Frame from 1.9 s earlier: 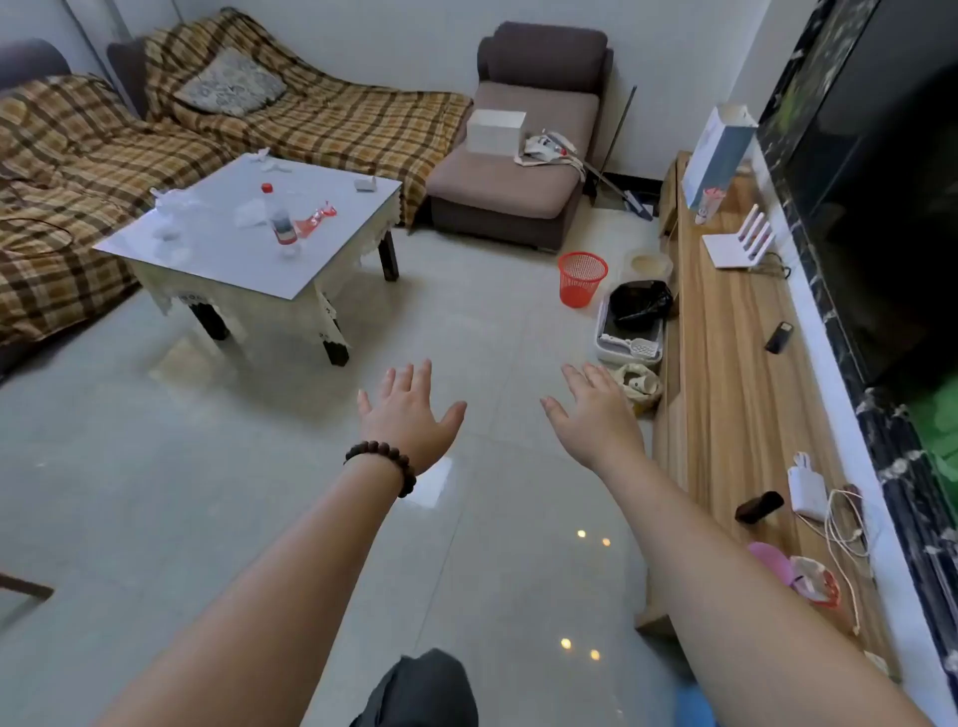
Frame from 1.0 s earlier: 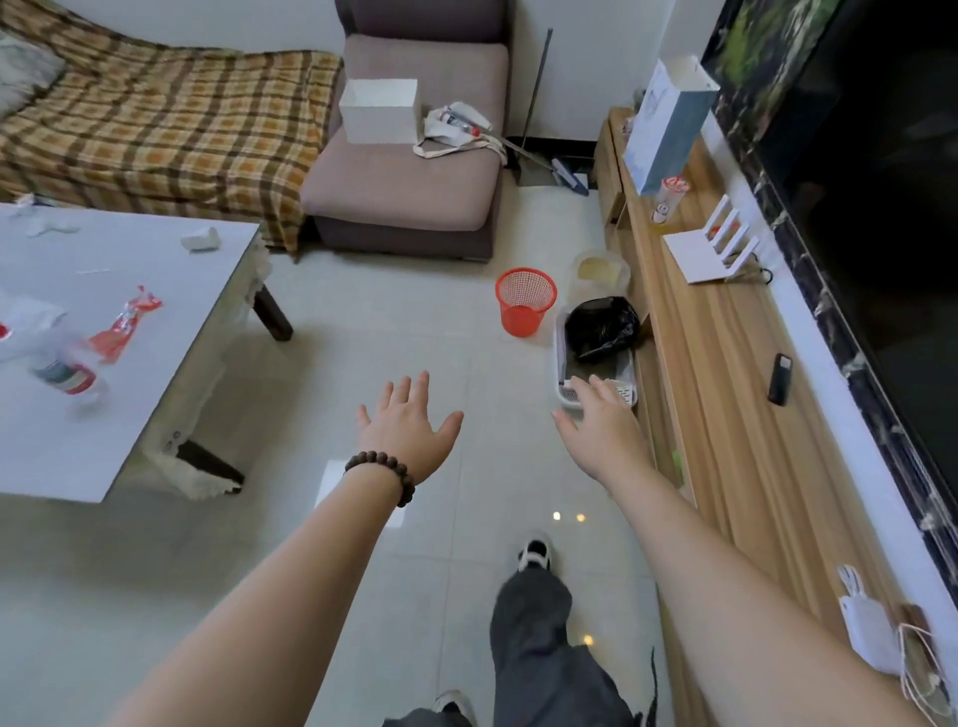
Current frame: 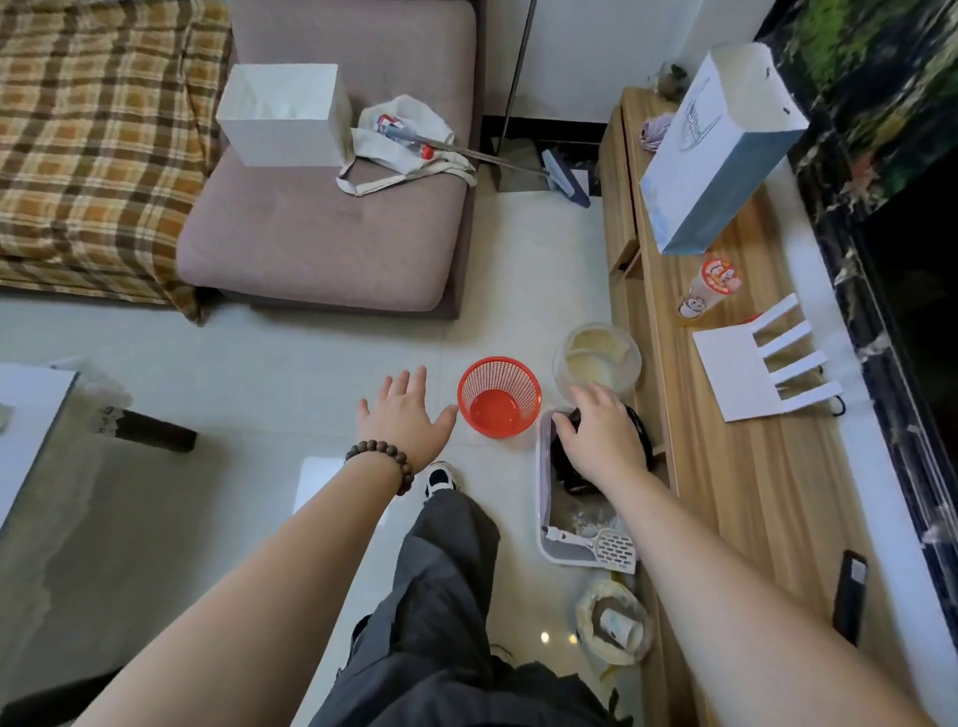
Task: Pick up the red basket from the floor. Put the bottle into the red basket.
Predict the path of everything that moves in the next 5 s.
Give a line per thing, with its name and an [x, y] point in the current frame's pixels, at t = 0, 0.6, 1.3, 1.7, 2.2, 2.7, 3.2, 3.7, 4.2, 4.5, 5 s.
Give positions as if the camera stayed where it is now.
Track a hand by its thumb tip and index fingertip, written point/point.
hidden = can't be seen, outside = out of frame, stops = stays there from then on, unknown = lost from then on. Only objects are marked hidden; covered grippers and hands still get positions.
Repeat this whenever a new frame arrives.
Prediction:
red plastic basket: [498, 397] [498, 397] [498, 401] [502, 379] [504, 263] [418, 248] [196, 453] outside outside outside outside
left hand: [450, 400]/[418, 363] [474, 304]/[453, 285] [478, 390]/[461, 376] [473, 363]/[466, 354] [441, 233]/[441, 214] [334, 258]/[325, 223] [74, 547]/[35, 520] outside outside outside outside
right hand: [558, 412]/[573, 386] [548, 320]/[561, 308] [528, 400]/[545, 378] [536, 369]/[534, 353] [562, 241]/[562, 198] [480, 184]/[459, 153] [205, 350]/[162, 335] outside outside outside outside

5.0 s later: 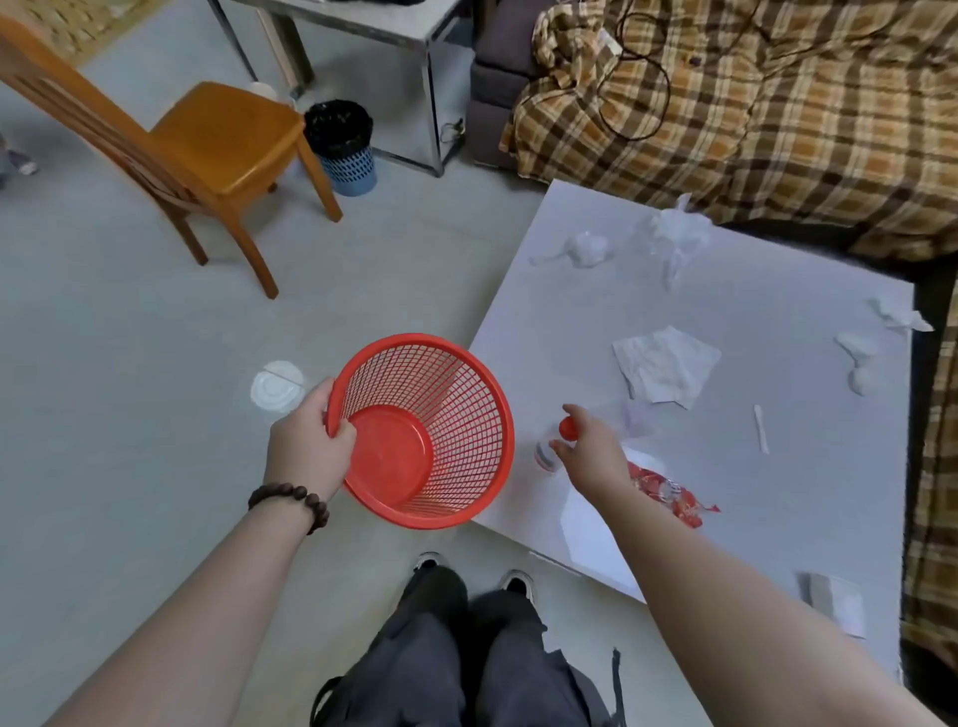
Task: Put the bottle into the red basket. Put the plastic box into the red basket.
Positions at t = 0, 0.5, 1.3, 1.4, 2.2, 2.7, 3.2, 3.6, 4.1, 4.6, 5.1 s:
red plastic basket: [419, 432] [403, 379] [447, 341] [454, 342] [506, 379] [503, 412] [586, 401] [600, 397] [565, 391] [548, 399] [532, 416]
clear bottle with red cap: [557, 444] [543, 330] [490, 376] [490, 372] [521, 382] [514, 409] [610, 378] [624, 384] [570, 391] [555, 402] [544, 417]
translucent plastic box: [629, 418] [629, 418] [629, 418] [629, 418] [606, 425] [635, 359] [556, 395] [536, 404] [530, 408] [524, 408] [512, 430]
red packaging bag: [669, 495] [669, 495] [669, 495] [669, 495] [669, 495] [669, 495] [669, 495] [660, 490] [649, 484] [638, 478] [634, 486]
left hand: [341, 418]/[358, 386] [335, 364]/[347, 338] [380, 315]/[392, 288] [385, 317]/[398, 292] [447, 382]/[440, 340] [445, 426]/[439, 392] [505, 413]/[524, 388] [518, 398]/[515, 363] [496, 394]/[493, 366] [493, 406]/[477, 366] [479, 429]/[458, 393]
right hand: [556, 439]/[567, 405] [567, 317]/[580, 295] [510, 373]/[525, 329] [518, 374]/[541, 334] [636, 435]/[620, 398] [655, 387]/[663, 345] [578, 423]/[587, 377] [551, 436]/[566, 391] [613, 441]/[622, 382] [664, 497]/[667, 457] [663, 499]/[649, 489]

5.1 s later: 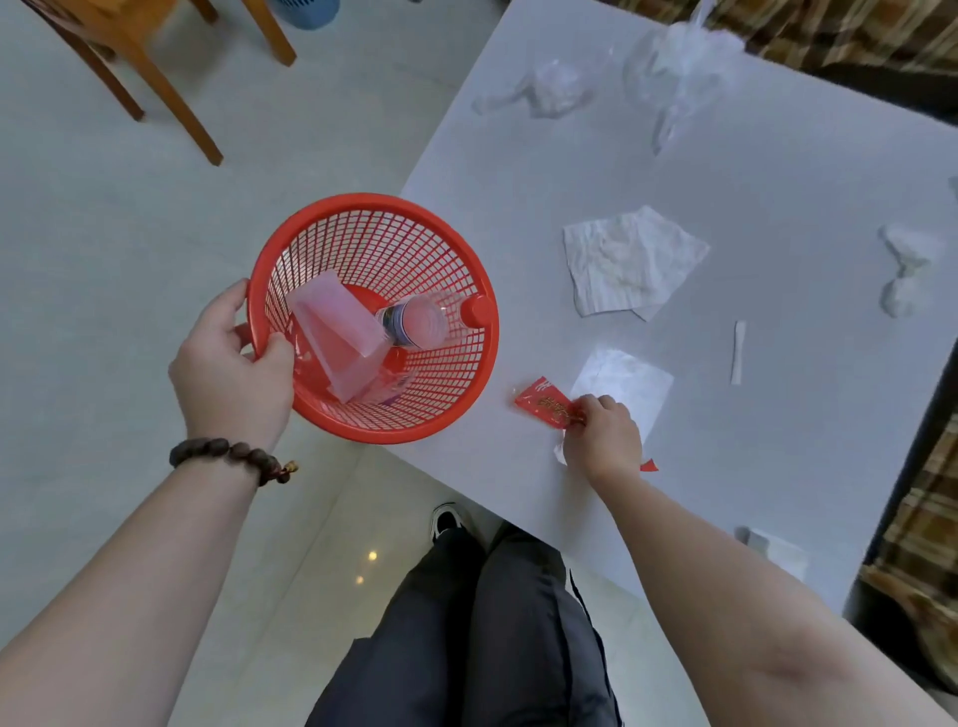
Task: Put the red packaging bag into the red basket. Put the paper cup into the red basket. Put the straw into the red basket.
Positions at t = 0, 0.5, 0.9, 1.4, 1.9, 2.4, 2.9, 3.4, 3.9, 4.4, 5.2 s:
red plastic basket: [373, 318] [384, 367] [471, 435] [472, 410] [573, 441] [651, 525] [698, 576] [888, 692] [688, 557] [679, 455] [755, 492]
clear bottle with red cap: [430, 321] [435, 373] [462, 391] [505, 419] [637, 460] [713, 520] [758, 576] outside [769, 555] [739, 416] [768, 422]
translucent plastic box: [341, 336] [306, 396] [347, 491] [363, 467] [543, 520] [701, 608] [732, 698] outside outside [749, 562] [836, 531]
red packaging bag: [561, 411] [599, 355] [417, 334] [425, 340] [590, 399] [660, 482] [709, 538] outside [687, 563] [671, 452] [738, 484]
white paper cup: [777, 553] [777, 553] [777, 553] [777, 553] [777, 553] [764, 572] outside [809, 668] [689, 620] [712, 507] [796, 494]
left hand: [275, 332]/[250, 278] [273, 359]/[268, 301] [312, 379]/[320, 306] [342, 362]/[348, 293] [468, 428]/[466, 361] [575, 560]/[551, 489] [603, 605]/[581, 536] [706, 690]/[711, 624] [572, 580]/[526, 519] [636, 532]/[561, 491] [744, 595]/[749, 581]
right hand: [587, 430]/[575, 417] [631, 366]/[625, 366] [499, 354]/[487, 331] [492, 395]/[533, 301] [823, 587]/[879, 529] [774, 574]/[779, 527] [946, 614]/outside outside/[842, 603] [893, 718]/[948, 544] [926, 420]/[910, 348] [750, 358]/[726, 352]

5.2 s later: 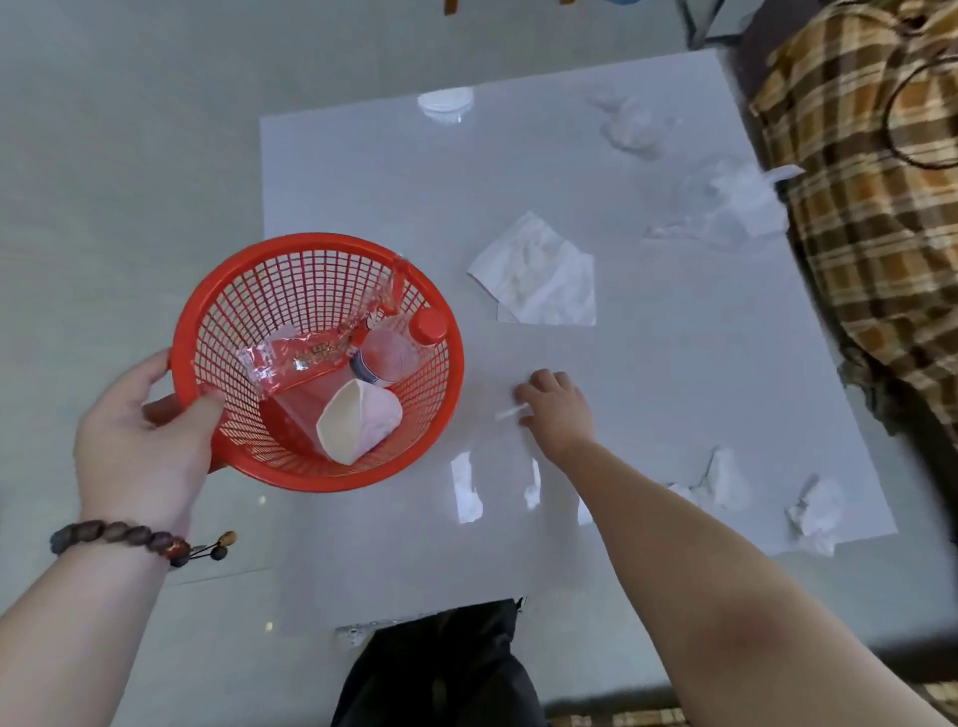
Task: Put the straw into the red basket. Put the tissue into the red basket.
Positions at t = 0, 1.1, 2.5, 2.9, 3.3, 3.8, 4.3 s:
red plastic basket: [317, 361] [343, 339] [399, 366] [412, 355] [391, 361] [531, 373] [534, 383]
clear bottle with red cap: [392, 352] [433, 330] [455, 328] [469, 324] [451, 334] [653, 320] [619, 356]
translucent plastic box: [304, 408] [266, 424] [397, 388] [411, 390] [365, 431] [470, 439] [471, 487]
red packaging bag: [317, 349] [310, 309] [389, 343] [406, 340] [369, 346] [607, 259] [593, 292]
white paper cup: [358, 420] [330, 448] [441, 403] [453, 397] [426, 419] [533, 454] [524, 491]
white straw: [513, 411] [274, 385] hidden hidden hidden hidden hidden
flat white tissue: [537, 273] [537, 273] [533, 271] [560, 316] [581, 257] [482, 278] [471, 366]
left hand: [220, 388]/[199, 338] [189, 338]/[179, 277] [331, 420]/[278, 380] [343, 401]/[299, 368] [296, 409]/[249, 372] [397, 391]/[370, 337] [393, 407]/[374, 349]
right hand: [528, 417]/[520, 397] [286, 382]/[301, 355] [544, 325]/[535, 300] [568, 347]/[570, 353] [630, 279]/[627, 295] [500, 364]/[492, 361] [495, 454]/[482, 374]

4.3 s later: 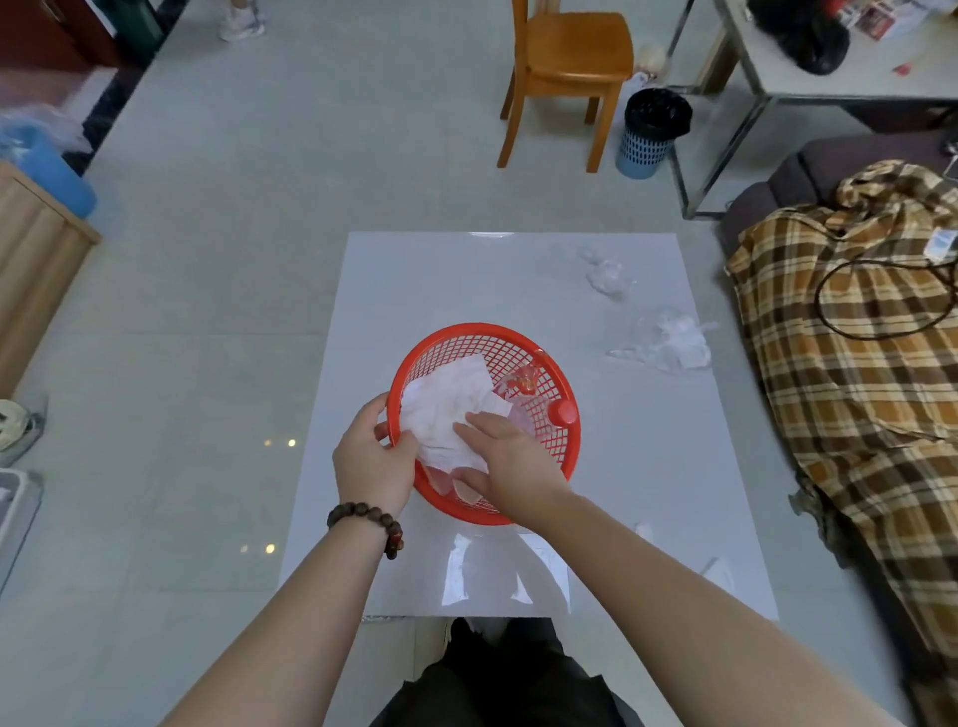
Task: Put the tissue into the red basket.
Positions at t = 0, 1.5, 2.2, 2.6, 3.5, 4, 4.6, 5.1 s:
red plastic basket: [484, 424] [578, 456] [656, 486] [615, 471] [633, 461] [686, 453] [820, 485] outside
clear bottle with red cap: [533, 417] [619, 461] [733, 500] [655, 485] [674, 472] [788, 484] [876, 505] outside
red packaging bag: [522, 379] [618, 423] [705, 452] [657, 447] [679, 434] [755, 413] [889, 460] outside
white paper cup: [469, 490] [572, 520] [633, 549] [602, 535] [618, 524] [655, 519] [793, 550] outside
flat white tissue: [449, 408] [584, 460] [649, 476] [625, 478] [644, 463] [672, 450] [841, 495] outside
twisted crumpled tissue: [644, 532] [662, 486] [636, 474] [622, 467] [642, 452] hidden hidden hidden
small crumpled tissue: [718, 573] [718, 573] [718, 573] [716, 586] [710, 493] [651, 428] hidden hidden
left hand: [403, 423]/[399, 390] [522, 464]/[516, 428] [590, 465]/[583, 434] [563, 465]/[555, 436] [577, 451]/[572, 418] [612, 421]/[602, 390] [768, 453]/[772, 420] outside
right hand: [454, 462]/[457, 417] [678, 497]/[678, 485] [653, 497]/[665, 449] [726, 589]/[737, 555] [752, 495]/[747, 482] [690, 451]/[696, 407] [889, 516]/[896, 491] outside

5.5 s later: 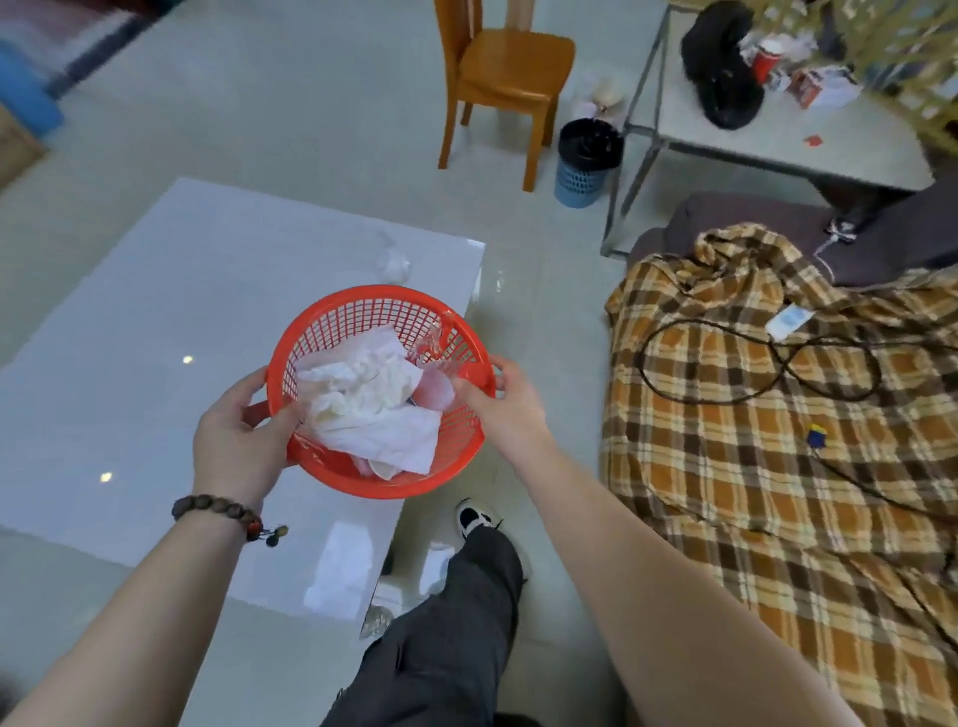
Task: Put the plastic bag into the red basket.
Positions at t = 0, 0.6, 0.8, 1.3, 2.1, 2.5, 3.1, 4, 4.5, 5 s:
red plastic basket: [382, 391] [289, 285] [266, 304] [302, 378] [298, 382] [302, 285] [290, 286] [309, 280] [304, 211] [302, 210]
clear bottle with red cap: [442, 387] [328, 260] [296, 271] [303, 338] [305, 344] [303, 304] [299, 245] [317, 245] [313, 169] [317, 160]
red packaging bag: [433, 339] [296, 229] [254, 250] [263, 338] [262, 347] [260, 306] [257, 245] [274, 244] [271, 167] [273, 152]
white paper cup: [385, 469] [332, 333] [324, 338] [370, 376] [361, 386] [355, 304] [343, 300] [362, 290] hidden hidden
flat white tissue: [365, 403] [282, 299] [265, 318] [309, 386] [302, 393] [328, 304] [326, 289] [343, 280] [349, 251] [356, 216]
large clear plastic bag: [414, 341] [414, 341] [414, 341] [411, 343] [353, 310] [276, 311] [285, 330] [304, 328] [279, 264] [297, 261]
small clear plastic bag: [392, 264] [392, 264] [392, 264] [392, 264] [392, 264] [392, 264] [392, 264] [332, 199] [307, 261] [316, 238]
left hand: [304, 404]/[296, 365] [236, 301]/[198, 301] [230, 338]/[183, 336] [305, 424]/[263, 441] [288, 426]/[249, 447] [279, 332]/[242, 340] [274, 323]/[236, 334] [300, 310]/[261, 325] [277, 256]/[231, 255] [270, 260]/[223, 244]
right hand: [451, 376]/[466, 359] [333, 246]/[343, 238] [294, 257]/[296, 249] [402, 315]/[374, 303] [351, 273]/[335, 273] [277, 258]/[253, 262] [316, 219]/[291, 209] [331, 184]/[314, 181] [312, 251]/[277, 262] [319, 157]/[316, 153]

